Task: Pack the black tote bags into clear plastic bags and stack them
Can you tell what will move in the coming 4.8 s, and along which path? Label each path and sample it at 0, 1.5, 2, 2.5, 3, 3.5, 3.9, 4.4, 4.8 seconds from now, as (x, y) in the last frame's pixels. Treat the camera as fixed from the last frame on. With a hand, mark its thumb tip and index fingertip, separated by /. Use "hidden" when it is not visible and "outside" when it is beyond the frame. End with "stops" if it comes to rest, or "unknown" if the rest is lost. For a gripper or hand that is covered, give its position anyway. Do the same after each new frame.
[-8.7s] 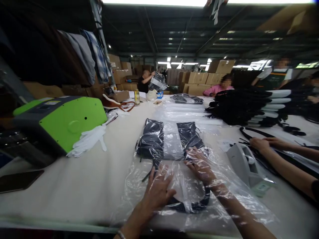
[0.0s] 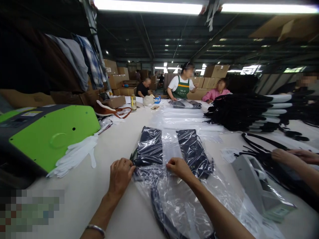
clear plastic bag: (174, 179) (177, 179) (176, 183) (177, 181) (175, 177) (176, 177) (175, 177) (176, 180) (167, 176)
left hand: (134, 165)/(133, 165) (166, 167)/(160, 168) (164, 167)/(160, 168) (163, 167)/(160, 168) (163, 168)/(160, 168) (163, 169)/(161, 168) (163, 168)/(161, 167) (135, 163)/(128, 160) (135, 146)/(131, 145)
right hand: (169, 165)/(169, 168) (279, 190)/(279, 195) unknown

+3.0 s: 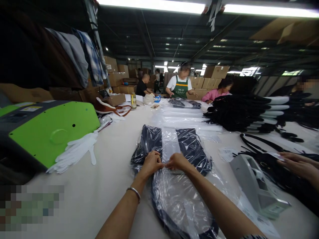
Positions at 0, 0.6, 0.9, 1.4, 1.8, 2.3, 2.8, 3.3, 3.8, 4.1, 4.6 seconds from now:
black tote bag with white paper band: (170, 153) (170, 153) (170, 153) (170, 154) (166, 149) (161, 148) (161, 148) (160, 149) (160, 145) stops
clear plastic bag: (174, 175) (175, 175) (174, 174) (175, 178) (166, 174) (158, 169) (157, 169) (154, 162) (154, 159) (154, 159) (156, 158)
left hand: (162, 165)/(160, 166) (162, 166)/(160, 165) (163, 166)/(161, 164) (135, 160)/(128, 157) (135, 144)/(131, 142) (150, 204)/(163, 184) (145, 189)/(157, 182) (136, 175)/(147, 178) (151, 180)/(150, 171) (153, 163)/(152, 166) (151, 152)/(151, 156)
right hand: (167, 166)/(170, 168) (172, 164)/(176, 155) (167, 164)/(175, 149) (205, 155)/(211, 152) (192, 162)/(196, 166) outside outside (155, 163)/(158, 171) (167, 174)/(168, 179) (168, 166)/(169, 171) (181, 169)/(183, 176)

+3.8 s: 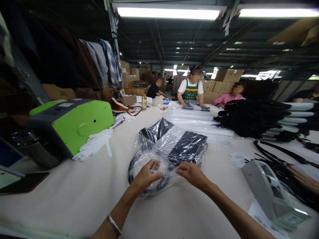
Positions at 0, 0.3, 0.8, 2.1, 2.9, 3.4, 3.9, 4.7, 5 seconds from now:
left hand: (162, 175)/(161, 166) (164, 158)/(163, 161) (161, 150)/(161, 153) (159, 150)/(158, 152) (160, 149)/(157, 151) (160, 149)/(157, 151) (159, 151)/(157, 147) (157, 151)/(155, 147) (156, 152)/(155, 147)
right hand: (177, 171)/(178, 176) (178, 164)/(179, 168) (190, 168)/(192, 176) (211, 170)/(209, 168) (288, 194)/(286, 197) (313, 221)/(315, 221) unknown

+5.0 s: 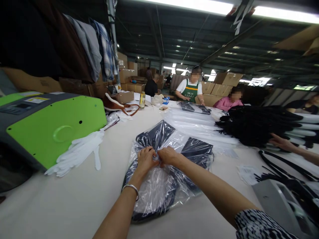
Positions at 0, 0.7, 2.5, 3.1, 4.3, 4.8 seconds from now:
left hand: (156, 162)/(155, 157) (157, 163)/(155, 158) (156, 162)/(153, 158) (156, 162)/(154, 159) (141, 142)/(136, 133) (142, 141)/(136, 137)
right hand: (161, 168)/(160, 158) (169, 160)/(172, 147) (270, 236)/(269, 238) (161, 164)/(159, 160) (175, 150)/(180, 138) (205, 144)/(206, 142)

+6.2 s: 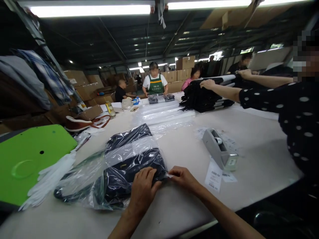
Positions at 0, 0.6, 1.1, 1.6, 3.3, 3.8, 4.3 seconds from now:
black tote bag with white paper band: (129, 158) (130, 159) (126, 161) (122, 161) (123, 158) (122, 160) (118, 160)
clear plastic bag: (115, 166) (115, 167) (111, 170) (110, 165) (112, 162) (106, 169) (103, 169)
left hand: (156, 181)/(156, 172) (160, 178)/(159, 171) (155, 169)/(158, 169) (148, 181)/(154, 172) (146, 174)/(153, 169) (145, 171)/(153, 166) (150, 167)/(153, 167)
right hand: (169, 177)/(167, 178) (168, 171)/(166, 168) (163, 165)/(162, 168) (155, 170)/(159, 160) unknown

